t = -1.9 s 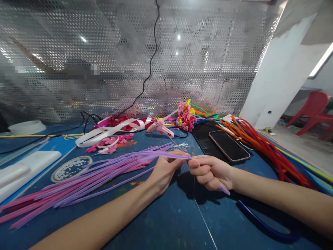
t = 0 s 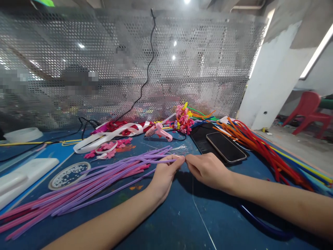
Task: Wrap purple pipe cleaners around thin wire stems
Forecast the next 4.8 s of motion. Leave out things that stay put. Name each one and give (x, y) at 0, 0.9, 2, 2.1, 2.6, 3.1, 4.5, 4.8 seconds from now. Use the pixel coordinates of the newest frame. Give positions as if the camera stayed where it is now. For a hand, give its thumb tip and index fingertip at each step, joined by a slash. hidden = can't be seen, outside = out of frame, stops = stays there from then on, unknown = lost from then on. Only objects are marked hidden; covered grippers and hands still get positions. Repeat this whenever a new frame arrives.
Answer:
purple pipe cleaner: (180, 160) (184, 164) (181, 158) (182, 158) (188, 152) (185, 163) (184, 165) (184, 161)
thin wire stem: (192, 175) (191, 180) (192, 175) (193, 175) (193, 177) (193, 181) (191, 182) (192, 179)
left hand: (185, 158)/(183, 161) (188, 167)/(183, 169) (186, 159)/(186, 167) (185, 159)/(186, 164) (186, 159)/(190, 153) (185, 158)/(185, 164) (186, 163)/(183, 159) (185, 160)/(181, 156)
right hand: (188, 164)/(190, 170) (187, 171)/(192, 177) (183, 162)/(186, 171) (184, 161)/(186, 170) (189, 154)/(194, 163) (188, 169)/(195, 173) (185, 166)/(191, 175) (183, 161)/(186, 172)

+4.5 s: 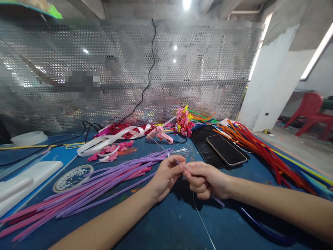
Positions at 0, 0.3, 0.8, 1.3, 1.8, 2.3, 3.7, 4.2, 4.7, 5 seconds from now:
purple pipe cleaner: (184, 167) (184, 164) (186, 159) (190, 153) (188, 162) (182, 164) (187, 163) (185, 164) (183, 166) (181, 169)
thin wire stem: (191, 185) (192, 182) (195, 179) (195, 176) (194, 184) (192, 186) (194, 182) (192, 187) stops
left hand: (187, 166)/(184, 162) (186, 162)/(182, 159) (187, 163)/(177, 169) (187, 163)/(185, 161) (187, 163)/(187, 168) (186, 165)/(182, 156) (181, 160)/(182, 164) (187, 161)/(182, 172) (186, 163)/(182, 153) (188, 176)/(185, 160)
right hand: (185, 168)/(191, 177) (183, 164)/(187, 175) (185, 161)/(188, 170) (191, 154)/(195, 160) (186, 168)/(192, 173) (182, 170)/(188, 181) (189, 167)/(198, 170) (183, 171)/(190, 181) (182, 170)/(188, 180) (186, 180)/(194, 188)

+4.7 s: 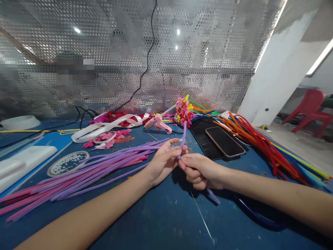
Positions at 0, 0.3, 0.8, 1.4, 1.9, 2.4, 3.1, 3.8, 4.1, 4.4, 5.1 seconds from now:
purple pipe cleaner: (181, 156) (178, 158) (183, 152) (187, 144) (184, 150) (183, 154) (186, 154) (182, 159) (184, 163) (183, 154) (187, 143)
thin wire stem: (187, 177) (189, 178) (190, 171) (191, 169) (188, 171) (189, 173) (190, 176) (189, 179) (190, 179) (189, 172) (190, 171)
left hand: (184, 152)/(180, 142) (185, 165)/(183, 149) (186, 153)/(178, 148) (184, 149)/(181, 148) (183, 149)/(183, 154) (186, 156)/(184, 157) (187, 153)/(181, 156) (186, 163)/(185, 148) (187, 164)/(181, 159) (187, 154)/(176, 153) (172, 152)/(166, 151)
right hand: (180, 159)/(185, 169) (183, 169)/(191, 177) (182, 157)/(185, 168) (188, 145)/(195, 153) (184, 153)/(190, 162) (180, 156)/(186, 167) (183, 158)/(191, 168) (181, 165)/(190, 174) (184, 164)/(193, 173) (184, 153)/(187, 166) (188, 146)/(189, 151)

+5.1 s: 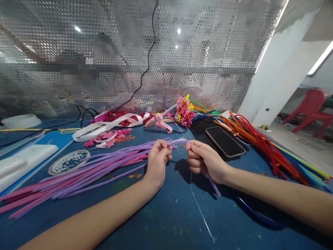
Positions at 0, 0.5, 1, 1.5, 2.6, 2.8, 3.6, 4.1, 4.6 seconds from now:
purple pipe cleaner: (187, 142) (188, 150) (183, 154) (185, 162) (185, 153) (188, 149) (183, 157) (186, 160) (184, 154)
thin wire stem: (191, 170) (191, 171) (189, 173) (190, 177) (191, 170) (192, 170) (190, 171) (191, 176) (190, 170)
left hand: (172, 151)/(166, 150) (185, 150)/(188, 150) (183, 154)/(180, 158) (189, 166)/(189, 148) (185, 153)/(187, 157) (186, 152)/(185, 149) (184, 151)/(173, 155) (186, 162)/(179, 156) (186, 152)/(178, 156)
right hand: (189, 145)/(190, 150) (190, 154)/(195, 157) (182, 161)/(186, 170) (188, 168)/(198, 170) (186, 154)/(190, 160) (188, 153)/(194, 157) (183, 160)/(191, 166) (187, 167)/(197, 169) (184, 156)/(189, 166)

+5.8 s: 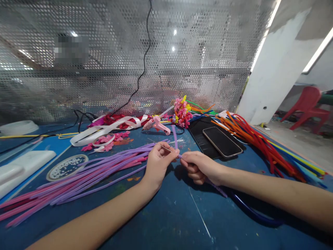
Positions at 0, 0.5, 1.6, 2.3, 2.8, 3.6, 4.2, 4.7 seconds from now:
purple pipe cleaner: (180, 156) (181, 159) (184, 149) (183, 157) (186, 153) (183, 162) (184, 157) (185, 157)
thin wire stem: (187, 172) (188, 174) (189, 172) (188, 173) (190, 171) (189, 178) (189, 173) (189, 174)
left hand: (180, 151)/(170, 149) (180, 153)/(179, 144) (181, 152)/(173, 152) (178, 157)/(176, 165) (183, 153)/(183, 149) (184, 164)/(185, 141) (186, 157)/(174, 151) (182, 161)/(185, 149)
right hand: (181, 160)/(188, 165) (182, 161)/(186, 166) (185, 150)/(189, 158) (182, 156)/(187, 160) (185, 154)/(192, 156) (182, 169)/(189, 171) (182, 162)/(185, 170) (185, 159)/(194, 160)

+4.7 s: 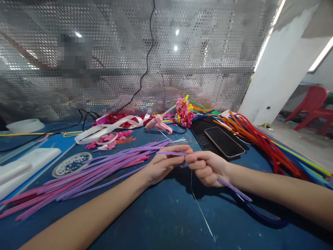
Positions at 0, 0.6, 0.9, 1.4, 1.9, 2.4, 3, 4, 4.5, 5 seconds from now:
purple pipe cleaner: (187, 156) (187, 165) (185, 163) (183, 157) (183, 159) (185, 163) (189, 156) (187, 208) (202, 203) (209, 210)
thin wire stem: (191, 172) (191, 177) (191, 177) (188, 173) (188, 175) (191, 178) (191, 174) (189, 217) (204, 199) (209, 207)
left hand: (185, 159)/(187, 148) (185, 167)/(191, 163) (186, 165)/(187, 163) (183, 152)/(181, 157) (185, 161)/(183, 150) (188, 167)/(187, 159) (184, 153)/(180, 148) (182, 197)/(184, 207) (195, 238)/(194, 218) (205, 228)/(201, 238)
right hand: (187, 158)/(196, 159) (191, 170)/(200, 168) (190, 168)/(198, 168) (182, 159)/(189, 166) (182, 164)/(191, 174) (183, 168)/(191, 175) (186, 154)/(192, 163) (204, 221)/(199, 229) (210, 196)/(208, 203) (230, 225)/(216, 222)

